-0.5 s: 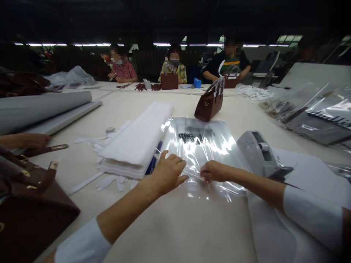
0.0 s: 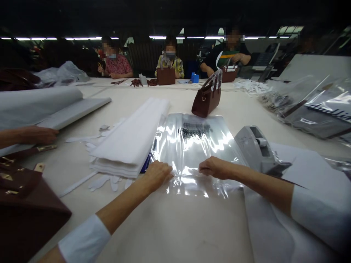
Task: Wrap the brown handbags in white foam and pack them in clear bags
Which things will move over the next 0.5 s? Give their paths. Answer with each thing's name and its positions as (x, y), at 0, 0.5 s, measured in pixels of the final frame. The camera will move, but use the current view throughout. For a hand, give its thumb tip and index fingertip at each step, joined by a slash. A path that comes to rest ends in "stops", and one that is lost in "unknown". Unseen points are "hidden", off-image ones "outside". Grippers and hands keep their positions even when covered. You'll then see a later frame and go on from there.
left hand: (173, 176)/(167, 176) (192, 170)/(186, 173)

